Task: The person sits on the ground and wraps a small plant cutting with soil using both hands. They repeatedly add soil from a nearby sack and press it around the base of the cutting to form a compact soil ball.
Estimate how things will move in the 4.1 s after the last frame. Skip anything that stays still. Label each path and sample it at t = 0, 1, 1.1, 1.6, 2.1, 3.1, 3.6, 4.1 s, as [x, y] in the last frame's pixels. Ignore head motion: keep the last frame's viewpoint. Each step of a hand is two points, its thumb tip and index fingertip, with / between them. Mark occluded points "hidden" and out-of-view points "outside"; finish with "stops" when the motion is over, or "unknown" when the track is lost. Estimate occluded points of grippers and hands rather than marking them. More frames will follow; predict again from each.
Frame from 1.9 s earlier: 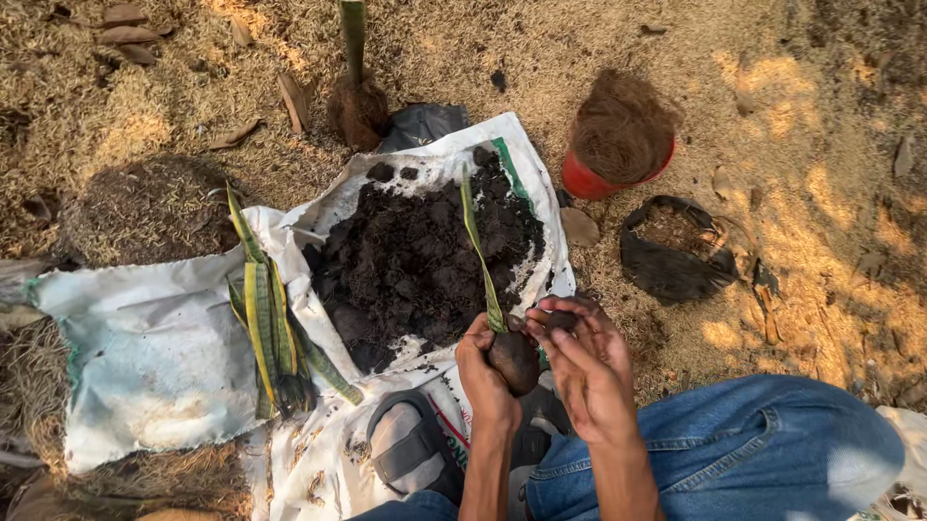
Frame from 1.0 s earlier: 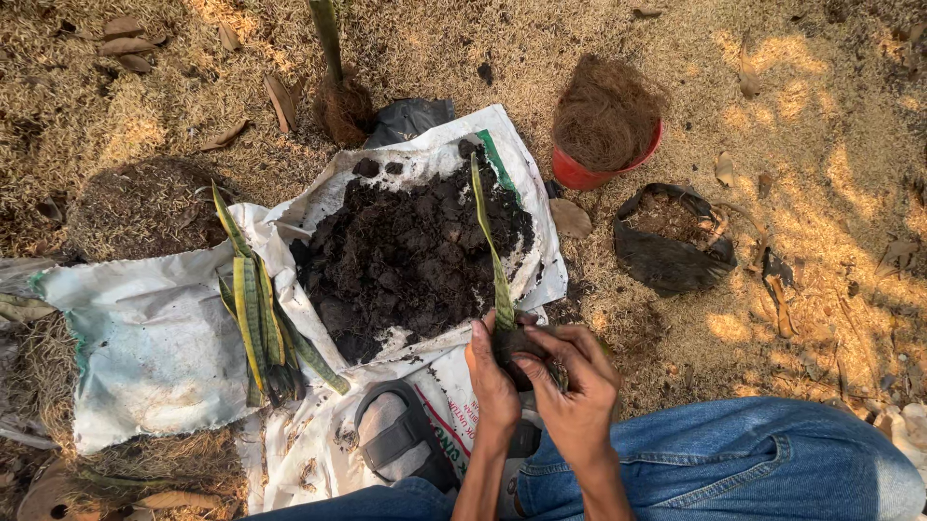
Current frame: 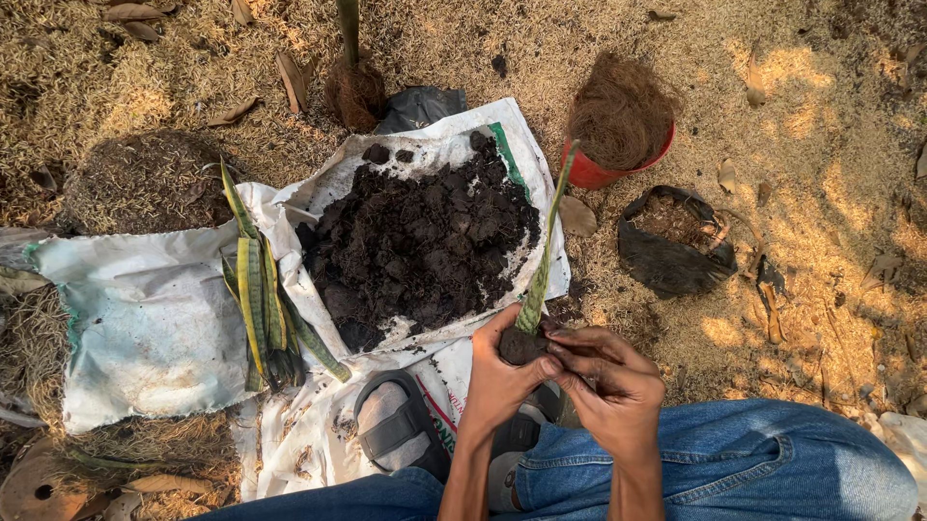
snake plant cutting with soil ball: [521, 342] [518, 343] [508, 340] [507, 340] [517, 333] [531, 360] [535, 362] [557, 372]
left hand: [562, 361]/[543, 321] [500, 320]/[528, 308] [524, 331]/[529, 311] [545, 344]/[530, 317] [552, 341]/[532, 274] [528, 333]/[540, 329] [533, 339]/[558, 331] [538, 358]/[568, 362]
right hand: [546, 366]/[554, 349] [541, 349]/[534, 325] [544, 359]/[532, 330] [541, 355]/[547, 287] [555, 354]/[556, 291] [536, 378]/[558, 299] [554, 362]/[581, 293] [591, 340]/[586, 284]

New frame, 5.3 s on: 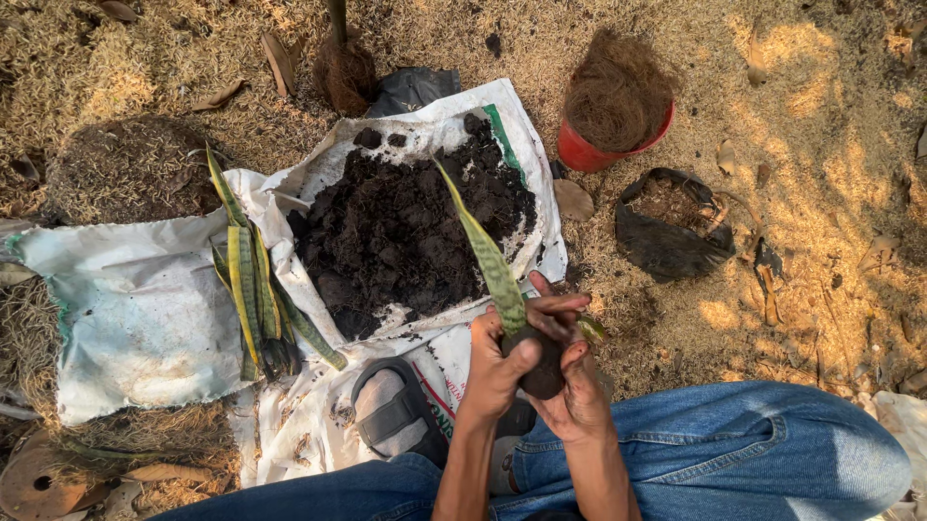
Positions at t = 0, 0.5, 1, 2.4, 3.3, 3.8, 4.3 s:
snake plant cutting with soil ball: [532, 347] [543, 358] [542, 350] [557, 368] [545, 358] [562, 357] [565, 364]
left hand: [526, 343]/[555, 332] [527, 332]/[561, 336] [542, 308]/[563, 323] [556, 319]/[564, 338] [518, 316]/[563, 329] [540, 327]/[576, 309] [564, 325]/[573, 322]
right hand: [590, 347]/[540, 285] [579, 362]/[550, 306] [553, 346]/[589, 284] [627, 362]/[629, 306] [565, 346]/[604, 309] [600, 360]/[581, 306] [641, 358]/[613, 304]

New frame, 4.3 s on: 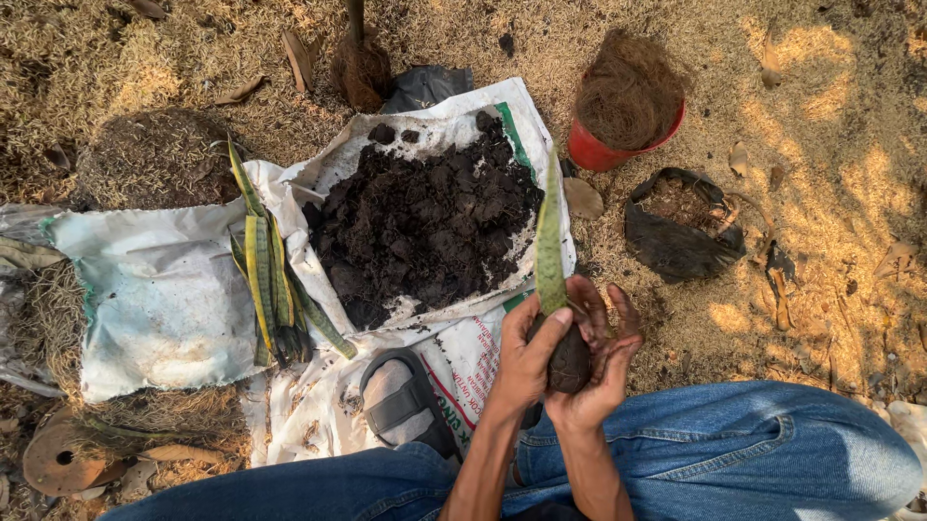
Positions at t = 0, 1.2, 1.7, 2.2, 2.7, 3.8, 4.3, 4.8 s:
snake plant cutting with soil ball: [565, 347] [525, 328] [535, 319] [527, 319] [535, 343] [550, 331] [539, 324] [339, 347]
left hand: [565, 309]/[574, 308] [508, 291]/[517, 295] [507, 301]/[546, 298] [496, 291]/[538, 273] [511, 328]/[554, 294] [551, 294]/[569, 282] [533, 285]/[541, 289] [308, 337]/[288, 317]
right hand: [640, 342]/[614, 291] [587, 334]/[584, 282] [539, 332]/[575, 272] [550, 328]/[570, 272] [566, 358]/[579, 276] [560, 324]/[603, 284] [619, 330]/[603, 273] [431, 254]/[429, 241]

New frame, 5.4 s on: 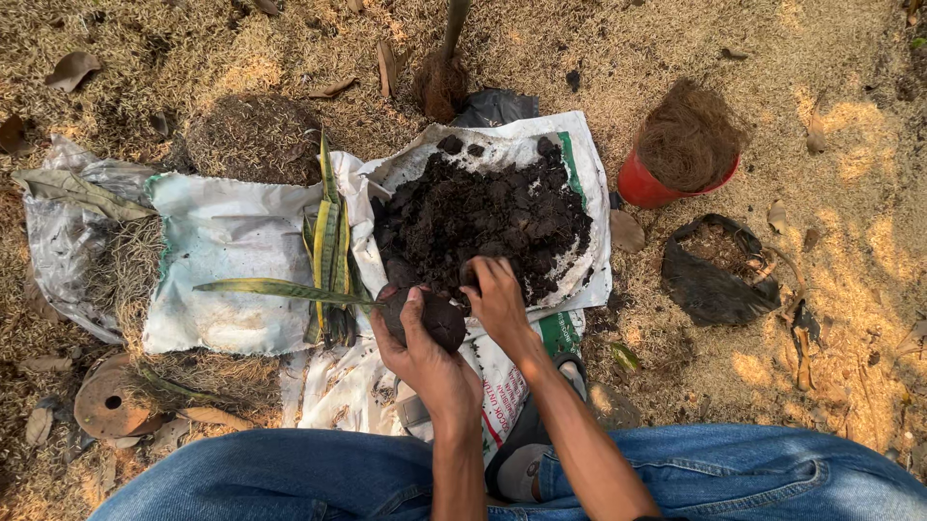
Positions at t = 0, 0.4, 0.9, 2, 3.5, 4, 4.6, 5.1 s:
snake plant cutting with soil ball: [420, 314] [434, 311] [498, 307] [537, 310] [550, 298] [541, 301] [544, 309] [559, 315]
small dark soil clump: [471, 272] [504, 257] [560, 279] [574, 297] [566, 302] hidden hidden hidden
left hand: [412, 297]/[398, 289] [433, 291]/[416, 279] [466, 287]/[490, 269] [507, 283]/[532, 272] [542, 279]/[540, 281] [554, 291]/[555, 288] [572, 294]/[561, 296] [558, 301]/[565, 296]
right hand: [456, 278]/[465, 245] [488, 257]/[497, 235] [569, 297]/[573, 269] [584, 315]/[587, 280] [559, 321]/[566, 289] [561, 333]/[571, 303] [570, 332]/[575, 308] [578, 336]/[592, 323]

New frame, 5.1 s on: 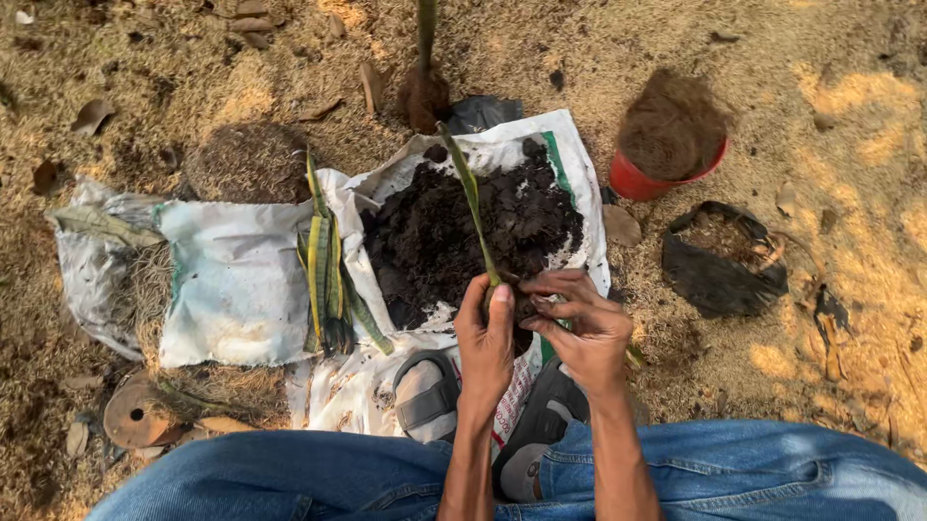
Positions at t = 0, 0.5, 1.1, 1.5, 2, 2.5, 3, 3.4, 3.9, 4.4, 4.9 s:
snake plant cutting with soil ball: [505, 302] [516, 317] [540, 307] [570, 314] [577, 317] [553, 340] [535, 339] [523, 345] [537, 332] [542, 346] [561, 343]
left hand: [504, 289]/[515, 284] [525, 306]/[525, 296] [563, 301]/[551, 290] [563, 305]/[567, 290] [552, 300]/[577, 289] [539, 326]/[557, 306] [517, 320]/[538, 306] [520, 305]/[534, 325] [522, 291]/[550, 309] [540, 304]/[546, 319] [569, 317]/[573, 325]
right hand: [525, 323]/[534, 308] [544, 331]/[547, 319] [576, 329]/[573, 309] [599, 341]/[591, 320] [618, 328]/[593, 300] [614, 360]/[622, 282] [569, 316]/[555, 260] [536, 336]/[556, 264] [550, 337]/[566, 264] [569, 321]/[586, 267] [613, 348]/[629, 292]

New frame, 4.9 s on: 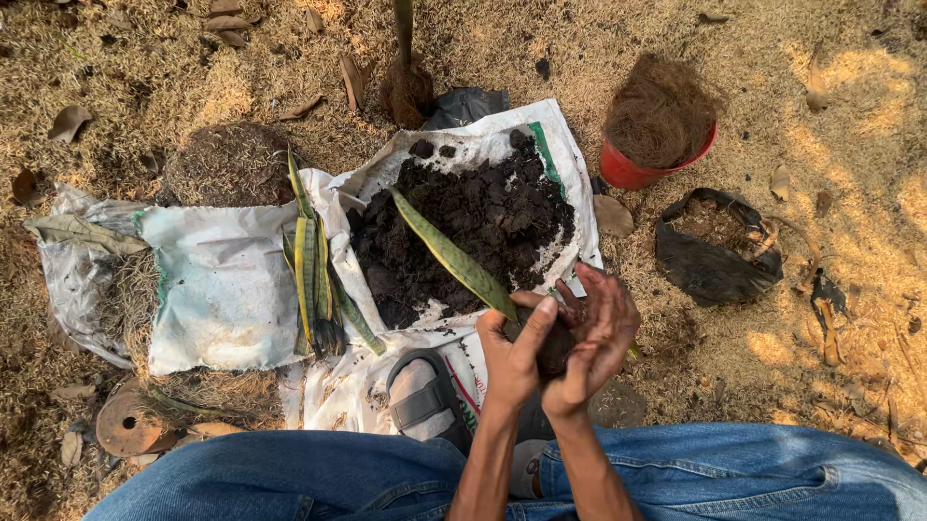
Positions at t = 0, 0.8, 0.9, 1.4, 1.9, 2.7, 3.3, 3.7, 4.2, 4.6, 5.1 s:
snake plant cutting with soil ball: [542, 334] [551, 326] [546, 335] [538, 347] [526, 344] [527, 323] [522, 329] [526, 325] [516, 316] [534, 324] [543, 341]
left hand: [551, 307]/[556, 315] [572, 352]/[569, 261] [539, 360]/[563, 284] [550, 308]/[550, 326] [524, 295]/[529, 324] [477, 304]/[528, 304] [546, 318]/[546, 291] [478, 311]/[537, 310] [522, 313]/[533, 290] [507, 309]/[542, 276] [524, 332]/[551, 318]
right hand: [592, 338]/[609, 279] [589, 293]/[576, 251] [566, 300]/[566, 251] [592, 331]/[603, 265] [562, 352]/[566, 275] [510, 345]/[552, 270] [534, 319]/[544, 263] [530, 318]/[552, 264] [540, 317]/[558, 261] [558, 311]/[581, 266] [572, 325]/[571, 252]

